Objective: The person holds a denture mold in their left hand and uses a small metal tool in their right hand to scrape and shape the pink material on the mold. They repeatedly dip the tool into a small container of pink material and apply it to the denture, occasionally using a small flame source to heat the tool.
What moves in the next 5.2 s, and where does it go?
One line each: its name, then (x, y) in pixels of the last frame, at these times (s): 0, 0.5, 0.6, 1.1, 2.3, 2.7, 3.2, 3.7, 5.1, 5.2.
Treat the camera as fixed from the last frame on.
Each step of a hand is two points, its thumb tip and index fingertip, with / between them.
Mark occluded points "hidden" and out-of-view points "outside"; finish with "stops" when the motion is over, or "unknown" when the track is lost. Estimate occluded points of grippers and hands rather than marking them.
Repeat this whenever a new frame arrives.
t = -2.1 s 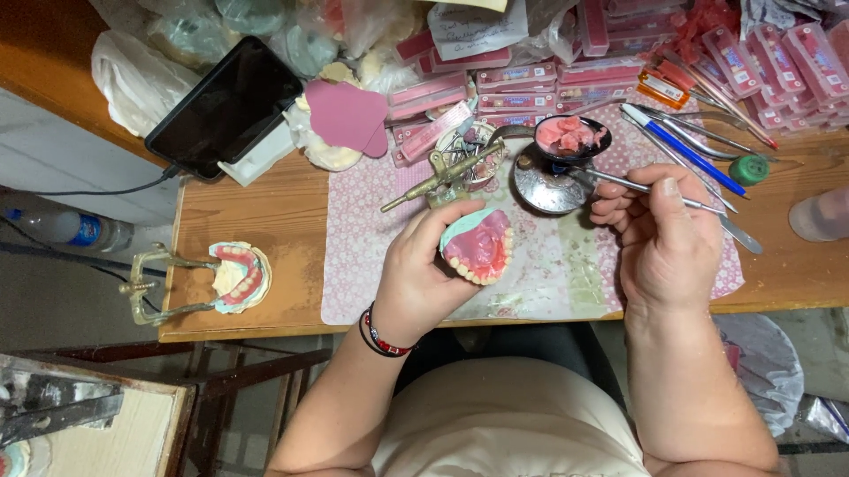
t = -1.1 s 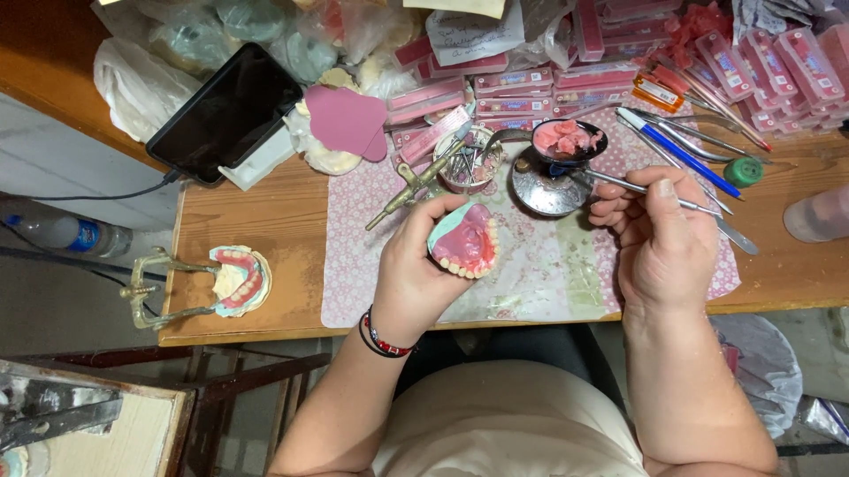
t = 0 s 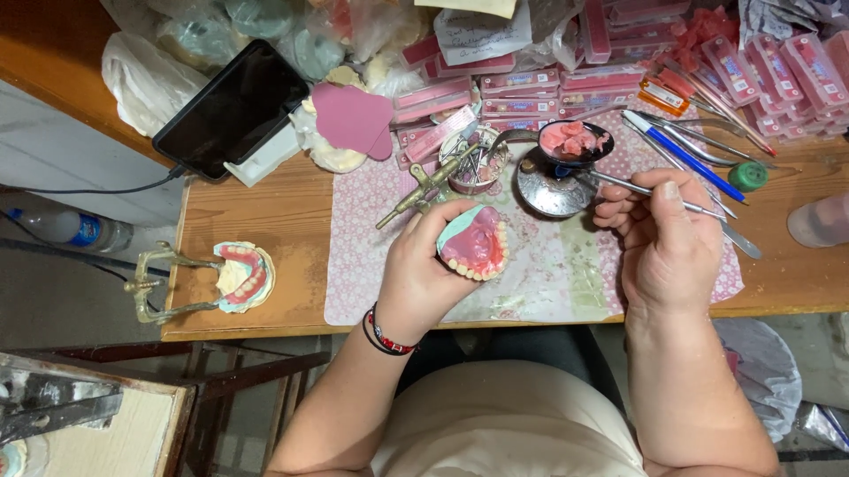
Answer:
thin metal wax spatula: (649, 192) (649, 199) (644, 223) (553, 275) (562, 273) (571, 270) (571, 271) (580, 264) (648, 190) (647, 191)
right hand: (663, 182)/(642, 182) (662, 191)/(641, 190) (657, 218)/(629, 218) (576, 273)/(542, 271) (581, 269)/(552, 269) (588, 265)/(564, 268) (589, 265)/(565, 268) (601, 260)/(576, 261) (656, 179)/(631, 177) (655, 180)/(630, 177)

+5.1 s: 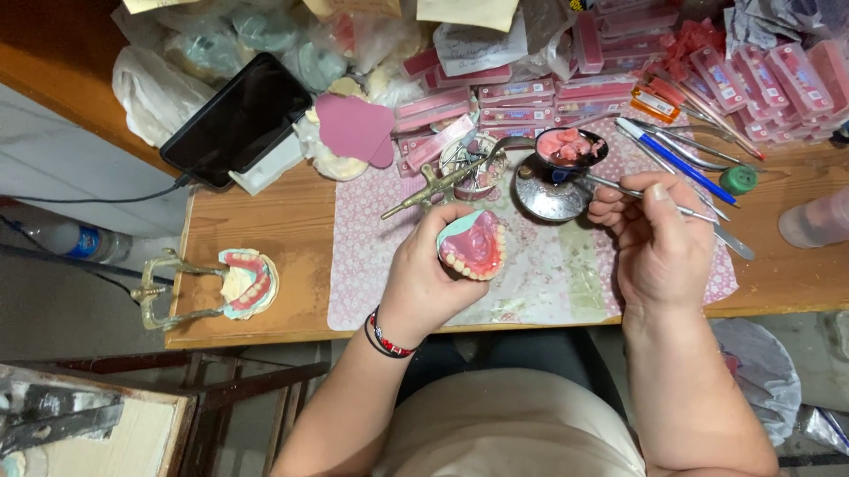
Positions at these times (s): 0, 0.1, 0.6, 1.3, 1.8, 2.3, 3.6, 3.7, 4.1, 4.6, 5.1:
thin metal wax spatula: (643, 197) (642, 198) (641, 195) (641, 196) (645, 198) (587, 267) (583, 278) (583, 278) (582, 274) (581, 281) (568, 281)
right hand: (651, 187)/(627, 185) (650, 187)/(626, 185) (650, 188)/(629, 185) (651, 187)/(630, 185) (650, 189)/(630, 187) (597, 273)/(572, 265) (592, 283)/(567, 277) (592, 283)/(567, 277) (593, 280)/(569, 274) (591, 288)/(563, 278) (575, 289)/(552, 279)

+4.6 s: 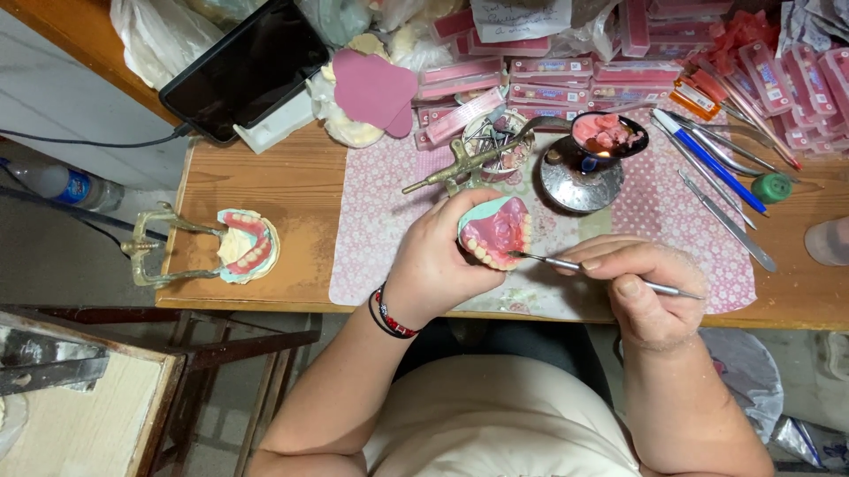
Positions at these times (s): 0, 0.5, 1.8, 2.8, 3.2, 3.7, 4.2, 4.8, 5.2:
thin metal wax spatula: (609, 276) (594, 273) (610, 285) (601, 273) (654, 243) (699, 174) (681, 207) (627, 241) (628, 249)
right hand: (619, 284)/(589, 270) (602, 283)/(576, 270) (619, 297)/(589, 282) (614, 281)/(587, 268) (658, 242)/(637, 230) (721, 160)/(691, 165) (697, 200)/(668, 200) (645, 249)/(620, 241) (651, 252)/(624, 244)

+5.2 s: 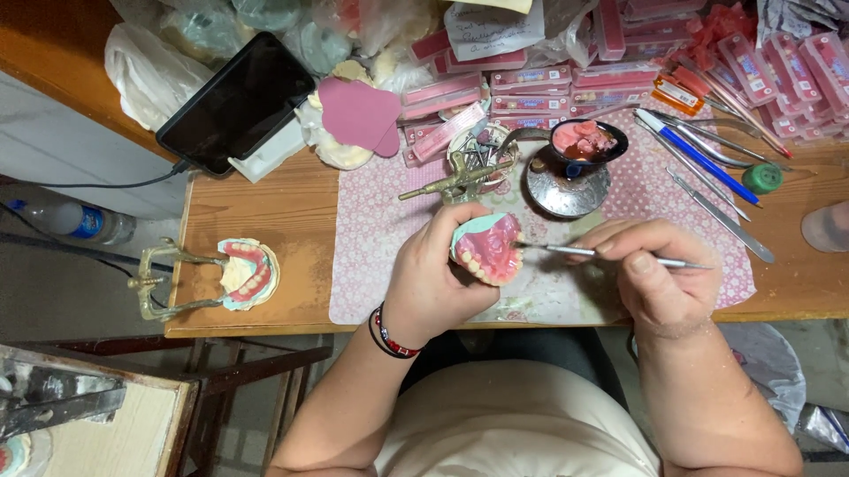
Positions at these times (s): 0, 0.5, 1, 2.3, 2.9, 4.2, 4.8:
thin metal wax spatula: (614, 256) (674, 180) (612, 237) (591, 259) (674, 182) (594, 254) (608, 245)
right hand: (636, 257)/(610, 250) (688, 166)/(667, 168) (636, 236)/(609, 232) (606, 271)/(581, 253) (689, 171)/(669, 173) (608, 260)/(585, 247) (619, 259)/(596, 245)

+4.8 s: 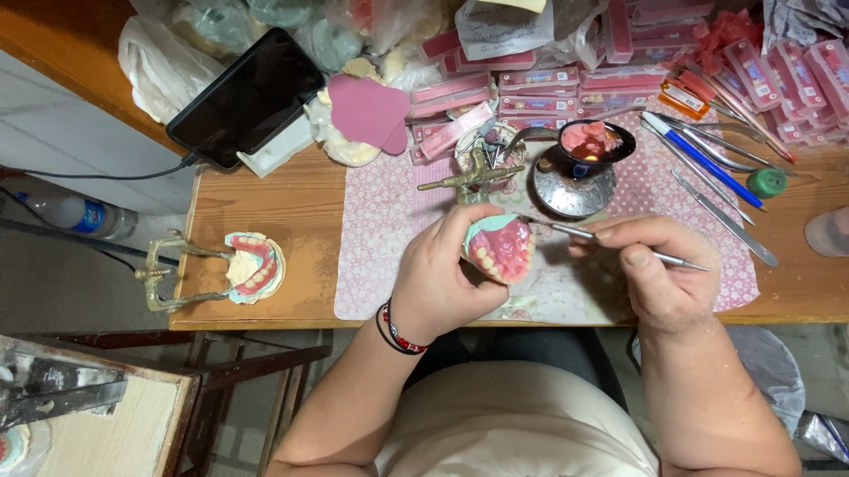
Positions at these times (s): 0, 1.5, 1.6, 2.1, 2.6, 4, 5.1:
upper denture mold on brass articulator arm: (499, 246) (487, 245) (486, 245) (484, 243) (487, 250) (481, 260) (491, 258)
thin metal wax spatula: (614, 244) (671, 198) (672, 198) (693, 203) (688, 175) (589, 250) (635, 275)
left hand: (489, 280)/(496, 214) (509, 266)/(496, 207) (509, 267)/(496, 207) (509, 266)/(492, 206) (507, 272)/(497, 213) (501, 294)/(499, 220) (502, 286)/(504, 223)
right hand: (626, 257)/(602, 244) (673, 183)/(655, 182) (672, 183)/(656, 181) (688, 186)/(671, 185) (709, 162)/(682, 167) (625, 236)/(601, 238) (654, 278)/(625, 269)

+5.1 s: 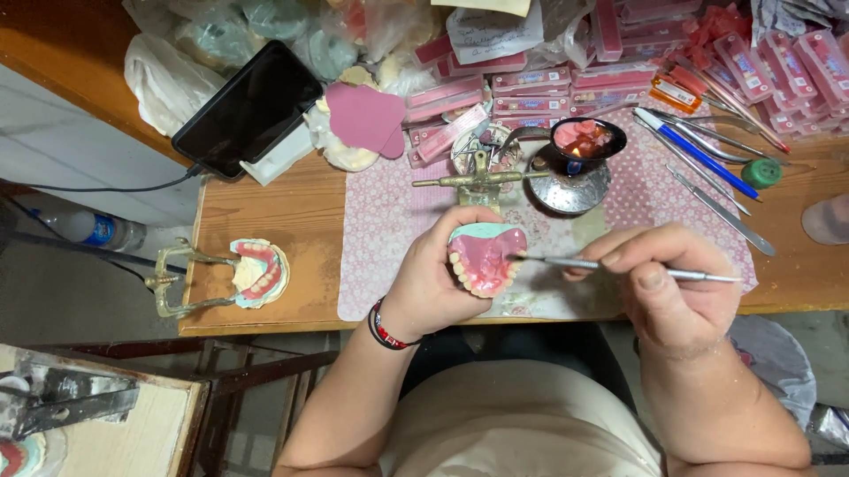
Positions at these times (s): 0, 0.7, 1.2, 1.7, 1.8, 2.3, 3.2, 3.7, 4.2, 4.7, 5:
upper denture mold on brass articulator arm: (486, 257) (485, 240) (488, 243) (487, 244) (487, 244) (486, 239) (482, 228) (485, 233) (486, 238) stops
thin metal wax spatula: (624, 268) (673, 171) (615, 236) (614, 248) (611, 255) (670, 200) (656, 273) (654, 208) (645, 213) stops
round metal spirit burner: (566, 182) (566, 182) (566, 182) (566, 182) (566, 182) (566, 182) (567, 204) (560, 207) stops
left hand: (498, 284)/(496, 223) (501, 263)/(482, 205) (494, 269)/(486, 208) (492, 269)/(485, 208) (491, 271)/(486, 207) (492, 268)/(483, 204) (493, 259)/(481, 197) (489, 262)/(483, 199) (506, 259)/(485, 201) (498, 266)/(487, 205) (497, 266)/(486, 206)
right hand: (641, 270)/(614, 262) (686, 158)/(668, 163) (630, 245)/(607, 238) (627, 255)/(603, 248) (627, 257)/(603, 248) (683, 185)/(657, 198) (677, 241)/(663, 268) (672, 195)/(642, 196) (661, 201)/(640, 203) stops

